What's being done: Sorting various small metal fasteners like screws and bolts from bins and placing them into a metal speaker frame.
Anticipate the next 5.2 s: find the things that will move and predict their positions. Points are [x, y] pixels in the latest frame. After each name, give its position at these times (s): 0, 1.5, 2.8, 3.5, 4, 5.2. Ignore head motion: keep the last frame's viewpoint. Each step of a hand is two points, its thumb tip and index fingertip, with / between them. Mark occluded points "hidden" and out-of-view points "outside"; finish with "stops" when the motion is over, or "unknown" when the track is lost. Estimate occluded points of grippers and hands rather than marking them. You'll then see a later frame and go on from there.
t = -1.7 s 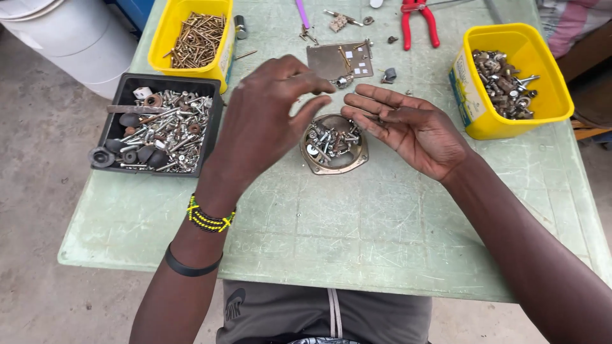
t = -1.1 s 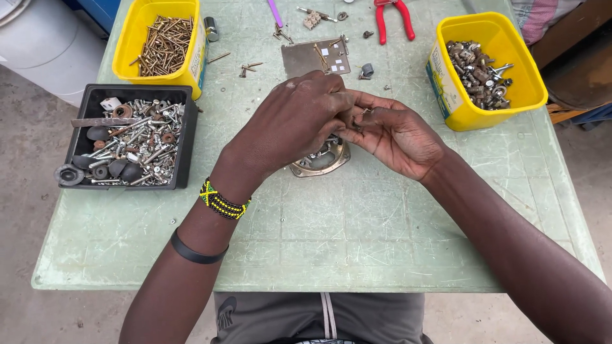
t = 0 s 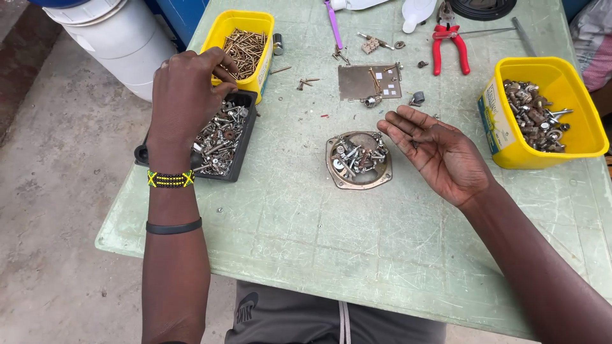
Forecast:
small dark screw: [414, 144] hidden [382, 148] [229, 89] [221, 96] hidden
left hand: [234, 89]/[231, 70] [237, 88]/[232, 89] [376, 152]/[384, 138] [229, 83]/[226, 76] [220, 99]/[215, 93] [334, 128]/[341, 130]
right hand: [414, 137]/[399, 112] [454, 95]/[427, 109] [387, 150]/[386, 131] [415, 129]/[398, 122] [409, 133]/[392, 136] [386, 146]/[369, 134]

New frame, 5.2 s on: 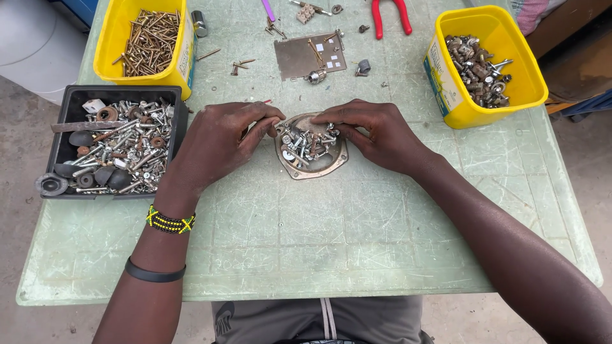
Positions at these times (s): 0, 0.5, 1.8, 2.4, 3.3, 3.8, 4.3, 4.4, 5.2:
small silver screw: hidden [330, 123] [353, 114] [343, 79] [334, 117] [331, 115] [351, 98] [351, 97] [348, 101]
left hand: [274, 117]/[283, 118] [271, 117]/[279, 117] [258, 114]/[261, 117] [235, 94]/[234, 88] [326, 122]/[326, 111] [241, 88]/[234, 80] [113, 83]/[117, 70] [113, 82]/[117, 69] [111, 81]/[129, 64]
right hand: [334, 127]/[313, 117] [334, 123]/[330, 116] [351, 124]/[345, 116] [339, 84]/[333, 81] [341, 119]/[338, 105] [341, 123]/[342, 111] [359, 107]/[362, 95] [360, 106]/[362, 96] [355, 111]/[358, 99]

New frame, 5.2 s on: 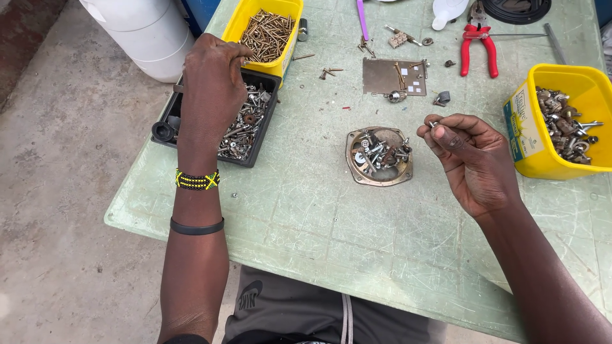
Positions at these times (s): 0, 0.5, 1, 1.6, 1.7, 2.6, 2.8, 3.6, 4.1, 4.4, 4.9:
small silver screw: [432, 124] [432, 126] [435, 124] [418, 147] hidden hidden hidden hidden hidden hidden hidden
left hand: [234, 61]/[252, 51] [248, 57]/[245, 62] [252, 48]/[235, 53] [428, 159]/[421, 134] [422, 147]/[411, 136] [271, 46]/[281, 37] [391, 139]/[391, 125] [395, 151]/[401, 137] [420, 102]/[407, 129] [412, 102]/[406, 126] [408, 105]/[402, 129]
right hand: [438, 135]/[443, 124] [439, 133]/[443, 123] [443, 127]/[441, 121] [425, 137]/[420, 135] [421, 140]/[415, 138] [421, 140]/[418, 137] [418, 141]/[416, 145] [404, 170]/[401, 135] [412, 155]/[408, 144] [412, 156]/[408, 136] [410, 150]/[408, 139]

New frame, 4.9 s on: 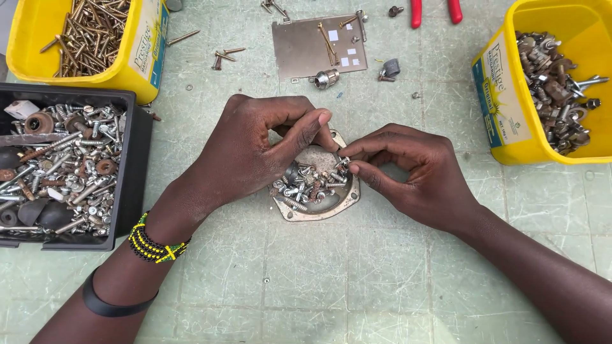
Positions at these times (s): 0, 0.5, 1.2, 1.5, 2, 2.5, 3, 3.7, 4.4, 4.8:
short silver screw: [344, 162] [364, 141] [369, 143] [378, 152] [392, 133] [385, 135] [377, 149] hidden hidden hidden
left hand: [327, 117]/[328, 151] [339, 126]/[342, 115] [372, 164]/[388, 154] [390, 170]/[391, 170] [136, 108]/[116, 103] [41, 70]/[32, 57] [375, 165]/[383, 148] [108, 75]/[91, 66] [161, 137]/[159, 134] [163, 138]/[179, 146]
right hand: [349, 169]/[344, 153] [368, 148]/[366, 138] [378, 150]/[365, 135] [388, 148]/[379, 148] [401, 130]/[394, 131] [394, 132]/[386, 132] [390, 149]/[382, 140] [382, 144]/[370, 136] [373, 156]/[364, 146] [375, 151]/[367, 143]

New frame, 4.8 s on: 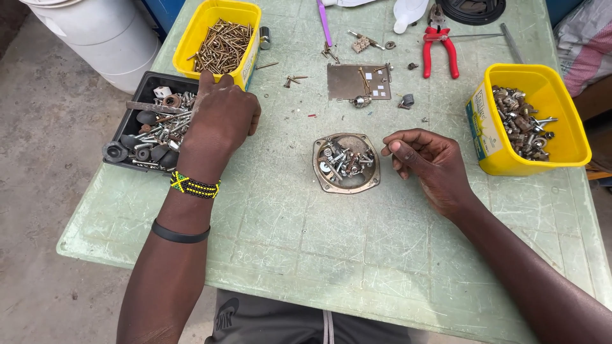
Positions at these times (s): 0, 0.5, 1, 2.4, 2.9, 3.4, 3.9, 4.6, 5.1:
left hand: [240, 127]/[250, 134] [219, 101]/[231, 101] [248, 112]/[257, 105] [186, 94]/[192, 83] [270, 74]/[283, 65] [322, 103]/[326, 103] [296, 90]/[305, 80] [366, 113]/[376, 133] [361, 109]/[374, 133]
right hand: [393, 144]/[387, 141] [393, 148]/[386, 144] [392, 149]/[384, 146] [387, 149]/[379, 146] [387, 153]/[380, 148] [374, 162]/[370, 142] [375, 163]/[372, 143] [375, 163]/[372, 152] [380, 153]/[377, 141]

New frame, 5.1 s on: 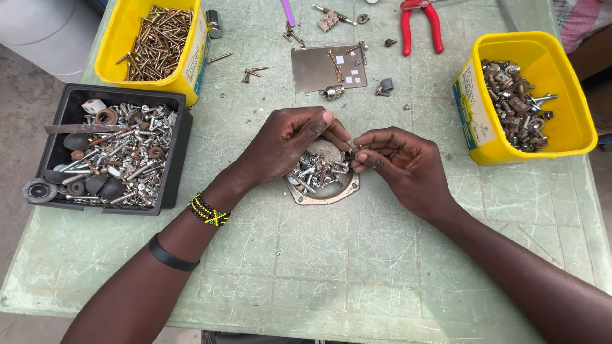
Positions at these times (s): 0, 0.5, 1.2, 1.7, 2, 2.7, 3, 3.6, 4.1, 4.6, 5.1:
long thin screw: [354, 150] [369, 139] [379, 139] [371, 141] [366, 142] [371, 147] [373, 158] hidden hidden hidden hidden
left hand: [329, 113]/[349, 137] [335, 117]/[350, 140] [367, 155]/[376, 135] [338, 113]/[343, 108] [137, 42]/[137, 30] [285, 112]/[305, 111] [365, 155]/[359, 164] [161, 93]/[155, 83] [301, 108]/[282, 106] [360, 159]/[370, 154] [154, 89]/[147, 78]
right hand: [360, 156]/[355, 142] [372, 140]/[370, 128] [379, 146]/[385, 130] [386, 141]/[391, 124] [380, 141]/[385, 126] [384, 143]/[387, 128] [379, 155]/[385, 144] [381, 141]/[370, 143] [376, 151]/[367, 134] [376, 157]/[371, 154] [391, 131]/[374, 136]

